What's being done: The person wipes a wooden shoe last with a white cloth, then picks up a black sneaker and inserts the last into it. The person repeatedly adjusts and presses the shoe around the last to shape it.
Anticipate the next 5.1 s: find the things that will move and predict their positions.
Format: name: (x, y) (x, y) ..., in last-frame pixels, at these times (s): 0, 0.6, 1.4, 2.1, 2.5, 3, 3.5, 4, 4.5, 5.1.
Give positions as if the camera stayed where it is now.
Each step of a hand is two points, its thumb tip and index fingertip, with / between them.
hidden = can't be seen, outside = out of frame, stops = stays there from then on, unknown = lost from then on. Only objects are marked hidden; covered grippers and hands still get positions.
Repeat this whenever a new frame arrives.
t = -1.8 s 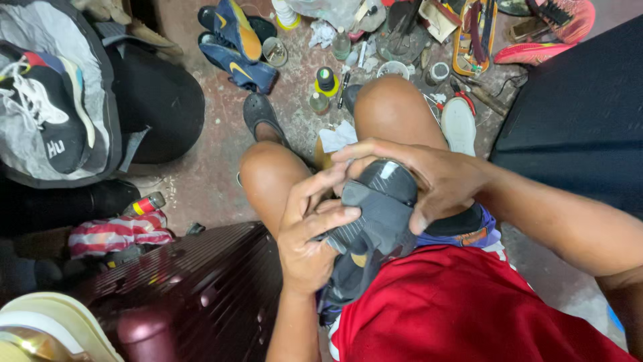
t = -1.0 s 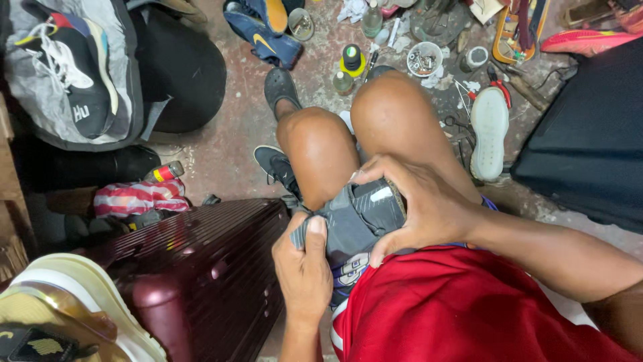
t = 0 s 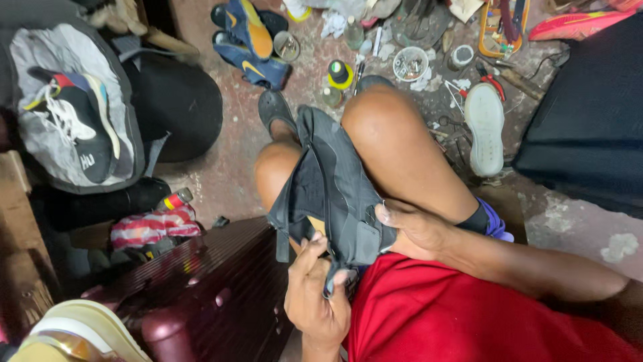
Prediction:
black high-top sneaker: (328, 196) (326, 187) (331, 181) (371, 229) (369, 244) (357, 245) (375, 239) (364, 183) (354, 119) (347, 69)
wooden shoe last: (316, 225) (303, 229) hidden hidden hidden hidden hidden hidden hidden hidden
left hand: (340, 265)/(330, 259) (321, 250)/(315, 247) (328, 237)/(320, 238) (239, 214)/(254, 176) (278, 166)/(332, 162) (260, 175)/(310, 177) (268, 159)/(315, 167) (255, 125)/(296, 128) (235, 105)/(276, 83) (389, 139)/(345, 97)
right hand: (381, 211)/(346, 208) (364, 232)/(340, 205) (364, 240)/(340, 194) (415, 240)/(365, 237) (409, 224)/(355, 258) (387, 212)/(347, 267) (408, 219)/(358, 262) (423, 193)/(367, 193) (416, 125)/(389, 101) (413, 86)/(388, 74)

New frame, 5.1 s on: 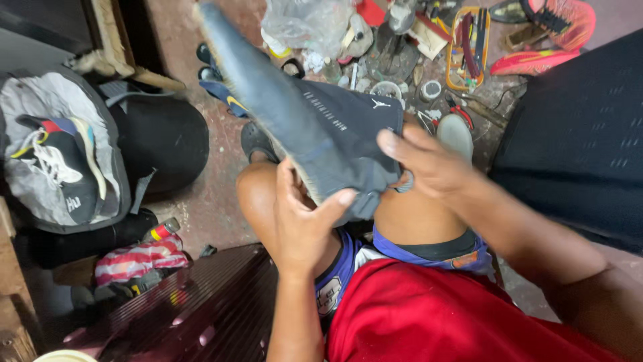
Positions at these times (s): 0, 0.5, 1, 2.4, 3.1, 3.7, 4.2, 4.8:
black high-top sneaker: (313, 126) (331, 131) (286, 155) (303, 233) (305, 236) (247, 212) (265, 225) (290, 220)
left hand: (352, 195)/(313, 150) (321, 224)/(316, 170) (327, 281)/(255, 191) (266, 251)/(265, 189) (298, 218)/(296, 200) (198, 220)/(213, 207) (217, 273)/(228, 242) (264, 254)/(262, 250)
right hand: (375, 140)/(355, 124) (398, 154)/(372, 146) (350, 168)/(314, 164) (299, 223)/(295, 199) (262, 179)/(268, 167) (326, 196)/(323, 215) (311, 200)/(286, 207) (319, 196)/(295, 203)

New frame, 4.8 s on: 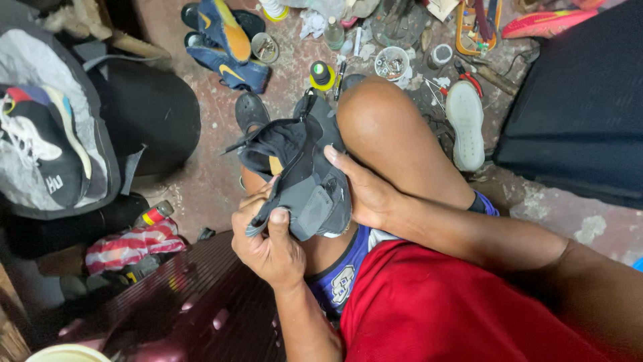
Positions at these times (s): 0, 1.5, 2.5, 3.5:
black high-top sneaker: (301, 173) (360, 91) (478, 126) (461, 129)
wooden shoe last: (275, 165) hidden (488, 135) hidden
left hand: (278, 206)/(274, 204) (352, 144)/(330, 119) (408, 105)/(398, 98) (417, 107)/(402, 98)
right hand: (330, 148)/(303, 157) (429, 191)/(433, 90) (515, 138)/(480, 133) (456, 155)/(482, 139)

